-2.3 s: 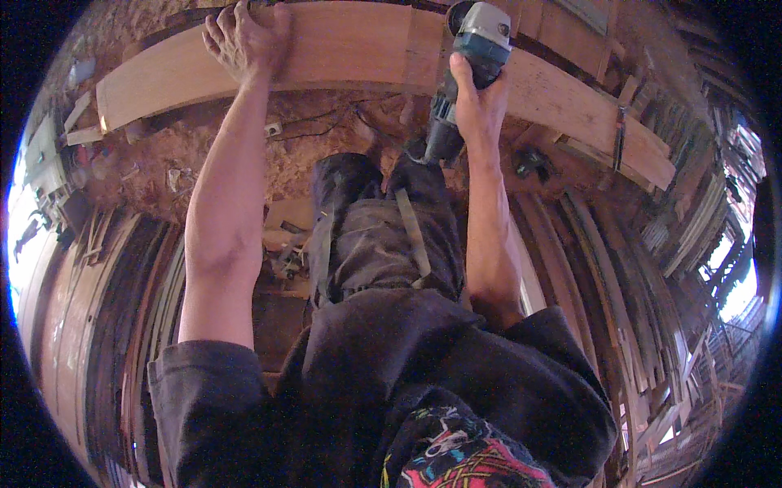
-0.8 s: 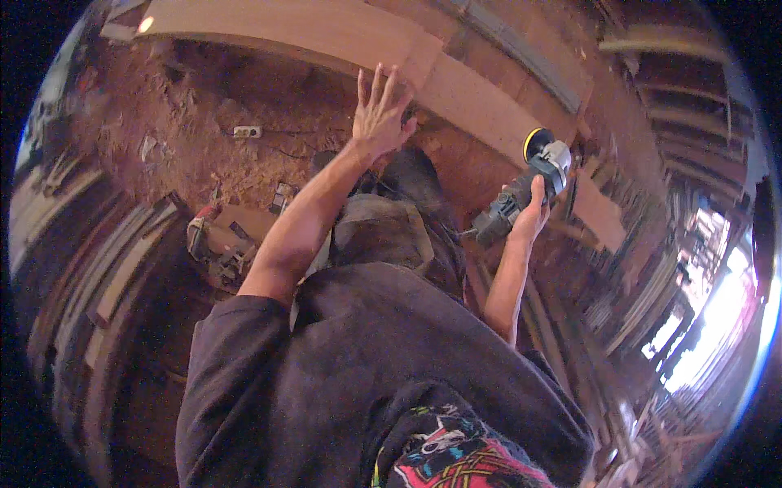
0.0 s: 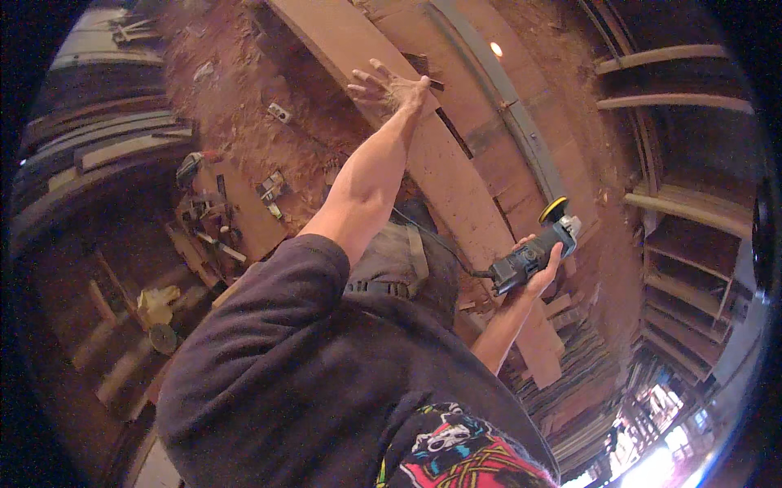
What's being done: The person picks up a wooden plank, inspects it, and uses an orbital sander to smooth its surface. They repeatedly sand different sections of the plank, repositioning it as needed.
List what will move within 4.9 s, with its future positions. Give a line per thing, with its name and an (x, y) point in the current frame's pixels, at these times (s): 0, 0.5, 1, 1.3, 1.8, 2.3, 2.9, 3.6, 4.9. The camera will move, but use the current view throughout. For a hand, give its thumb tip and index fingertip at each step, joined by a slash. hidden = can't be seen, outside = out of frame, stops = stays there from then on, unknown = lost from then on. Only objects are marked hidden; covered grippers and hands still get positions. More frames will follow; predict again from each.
teal and silver corded sander: (535, 253) (539, 245) (546, 228) (546, 230) (550, 224) (551, 220) (557, 221) stops
light wooden plank with tenon ends: (332, 30) (332, 30) (332, 30) (332, 30) (345, 66) (329, 68) (349, 86) (355, 99) (353, 89)
left hand: (426, 79)/(369, 61) (499, 265)/(520, 240) (509, 290)/(532, 266) (503, 229)/(498, 184) (363, 122)/(345, 128) (363, 150)/(331, 148) (341, 133)/(350, 119) (374, 166)/(354, 153) (326, 135)/(324, 155)
right hand: (564, 244)/(538, 236) (563, 232)/(541, 222) (567, 212)/(539, 210) (575, 210)/(546, 204) (576, 207)/(554, 199) (576, 204)/(552, 196) (580, 203)/(556, 195) stops

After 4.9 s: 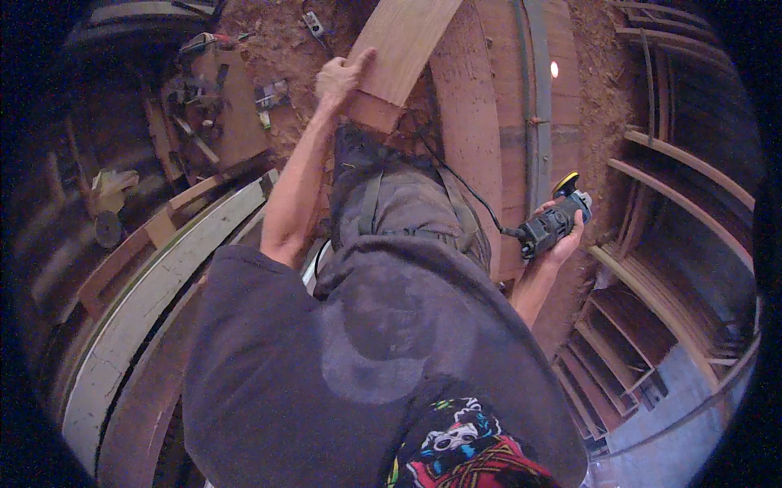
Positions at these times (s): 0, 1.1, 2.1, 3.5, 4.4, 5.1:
light wooden plank with tenon ends: (413, 24) (449, 27) (448, 41) (533, 9) (526, 6) outside
left hand: (373, 53)/(356, 72) (444, 93)/(418, 80) (449, 74)/(437, 50) outside outside outside

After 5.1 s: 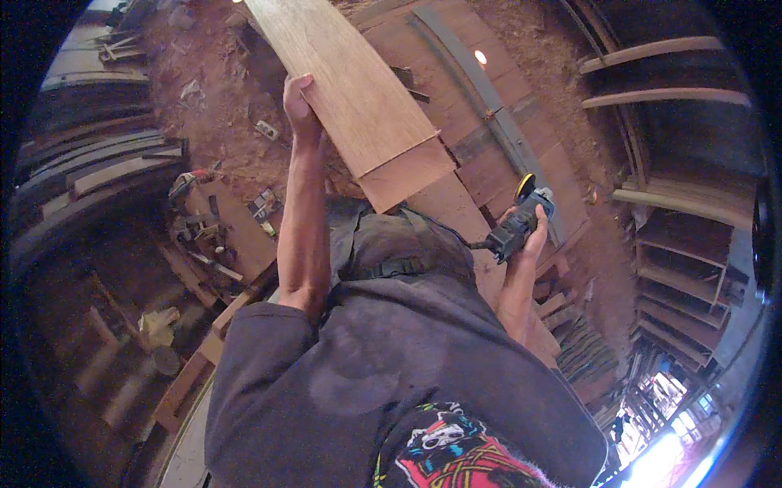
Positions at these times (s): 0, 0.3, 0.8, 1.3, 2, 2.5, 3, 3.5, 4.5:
teal and silver corded sander: (519, 223) (520, 226) (524, 229) (527, 227) (526, 226) (526, 227) (522, 227) (527, 230) (506, 181)
light wooden plank with tenon ends: (336, 76) (322, 90) (303, 103) (313, 107) (314, 108) (316, 108) (332, 60) (337, 81) (348, 93)
left hand: (303, 77)/(316, 63) (296, 101)/(307, 88) (292, 106)/(303, 91) (295, 103)/(303, 89) (298, 103)/(304, 91) (297, 102)/(302, 91) (329, 85)/(318, 78) (329, 92)/(304, 86) (487, 243)/(498, 209)
right hand: (542, 207)/(520, 208) (541, 209)/(522, 211) (546, 210)/(525, 209) (546, 207)/(526, 207) (546, 209)/(525, 208) (548, 208)/(526, 207) (545, 208)/(522, 210) (546, 204)/(524, 205) (515, 158)/(495, 164)

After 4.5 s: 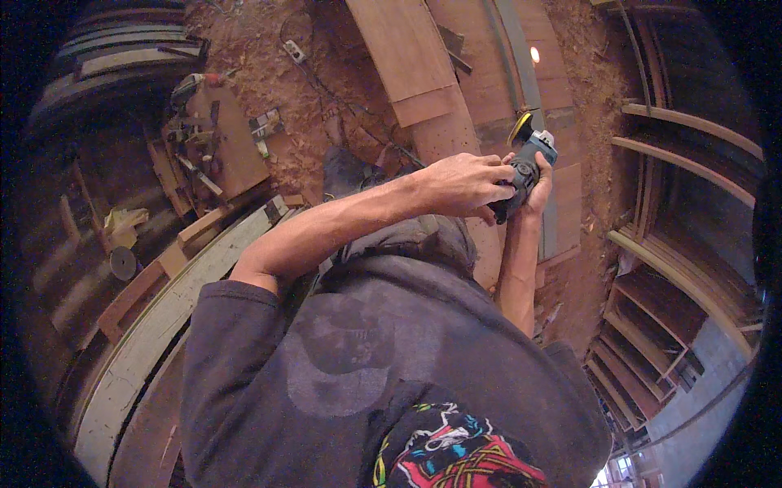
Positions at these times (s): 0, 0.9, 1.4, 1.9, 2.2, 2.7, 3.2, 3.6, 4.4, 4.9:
teal and silver corded sander: (524, 171) (459, 160) (439, 161) (437, 158) (437, 157) (436, 159) (439, 158) (439, 158) (427, 167) (408, 173)
light wooden plank with tenon ends: (393, 27) (394, 25) (398, 34) (409, 39) (411, 41) (408, 45) (388, 52) (382, 57) (376, 62) (380, 56)
left hand: (487, 224)/(509, 194) (369, 49)/(349, 48) (369, 53)/(355, 52) (384, 49)/(376, 49) (385, 50)/(377, 51) (378, 51)/(373, 53) (361, 57)/(355, 56) (355, 60)/(352, 60) stops
right hand: (539, 152)/(516, 151) (444, 180)/(470, 155) (425, 179)/(445, 155) (424, 176)/(447, 150) (423, 176)/(447, 149) (421, 176)/(444, 151) (420, 172)/(445, 153) (425, 171)/(447, 158) (412, 182)/(438, 161) (392, 192)/(418, 164)

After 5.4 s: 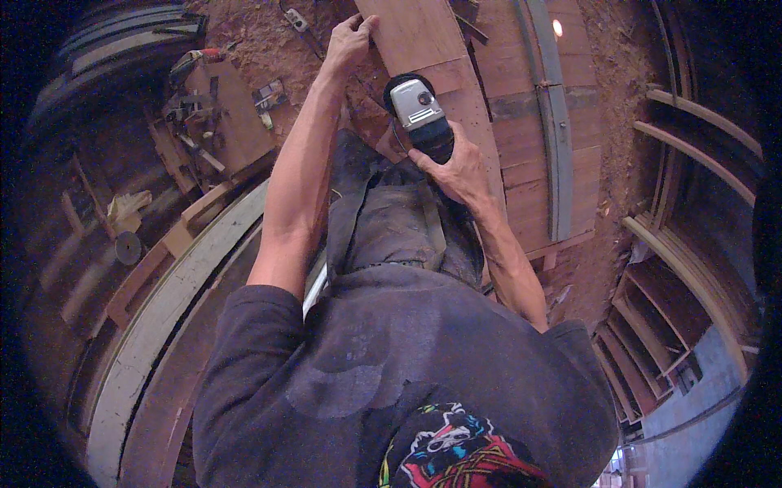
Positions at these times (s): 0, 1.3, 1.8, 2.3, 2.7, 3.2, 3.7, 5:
teal and silver corded sander: (429, 134) (431, 134) (449, 128) (398, 149) (422, 140) (393, 158) (411, 149) (397, 151)
light wooden plank with tenon ends: (406, 12) (377, 25) (367, 35) (369, 35) (358, 40) (357, 40) (353, 42) (379, 33)
left hand: (377, 16)/(371, 16) (342, 31)/(341, 28) (336, 38)/(333, 35) (338, 36)/(337, 36) (327, 42)/(326, 40) (328, 42)/(330, 42) (324, 44)/(321, 42) (343, 38)/(343, 37)
right hand: (413, 153)/(439, 126) (413, 149)/(442, 134) (425, 137)/(452, 131) (379, 168)/(410, 142) (402, 154)/(430, 142) (378, 175)/(408, 146) (395, 162)/(423, 141) (379, 169)/(409, 141)

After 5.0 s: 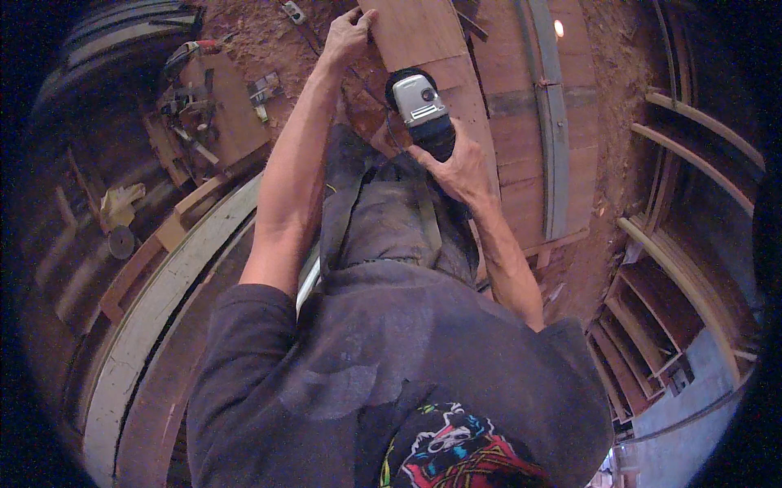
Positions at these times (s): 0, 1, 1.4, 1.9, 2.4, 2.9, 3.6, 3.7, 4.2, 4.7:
teal and silver corded sander: (430, 131) (432, 129) (434, 127) (434, 128) (456, 131) (459, 155) (381, 131) (378, 132) (375, 129) (376, 124)
light wooden plank with tenon ends: (406, 10) (395, 14) (380, 17) (376, 20) (348, 33) outside outside outside outside outside
left hand: (369, 12)/(365, 13) (358, 17)/(352, 17) (342, 22)/(341, 20) (338, 26)/(330, 21) (315, 39)/(315, 35) (310, 31)/(299, 36) outside outside outside outside
right hand: (412, 149)/(442, 121) (411, 149)/(440, 123) (412, 143)/(441, 129) (414, 144)/(442, 133) (431, 136)/(454, 130) (442, 150)/(454, 149) (366, 117)/(378, 130) (365, 115)/(378, 129) (363, 108)/(375, 126) (362, 105)/(374, 124)

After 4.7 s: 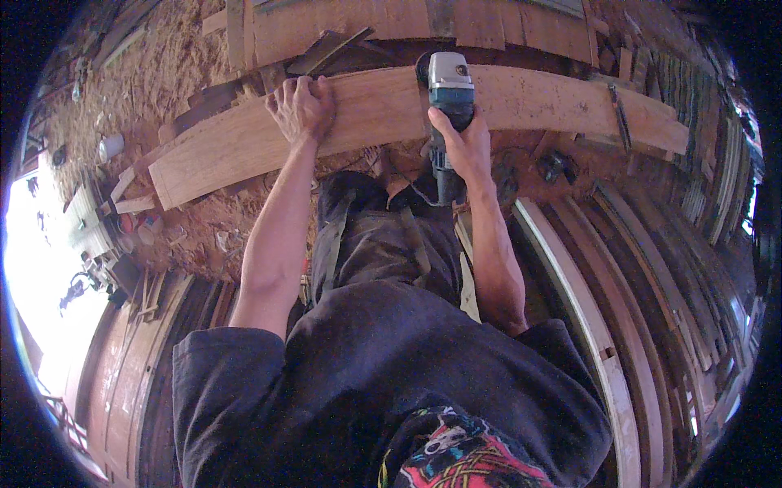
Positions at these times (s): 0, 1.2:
teal and silver corded sander: (450, 107) (467, 110)
right hand: (431, 112)/(447, 110) (445, 115)/(465, 113)

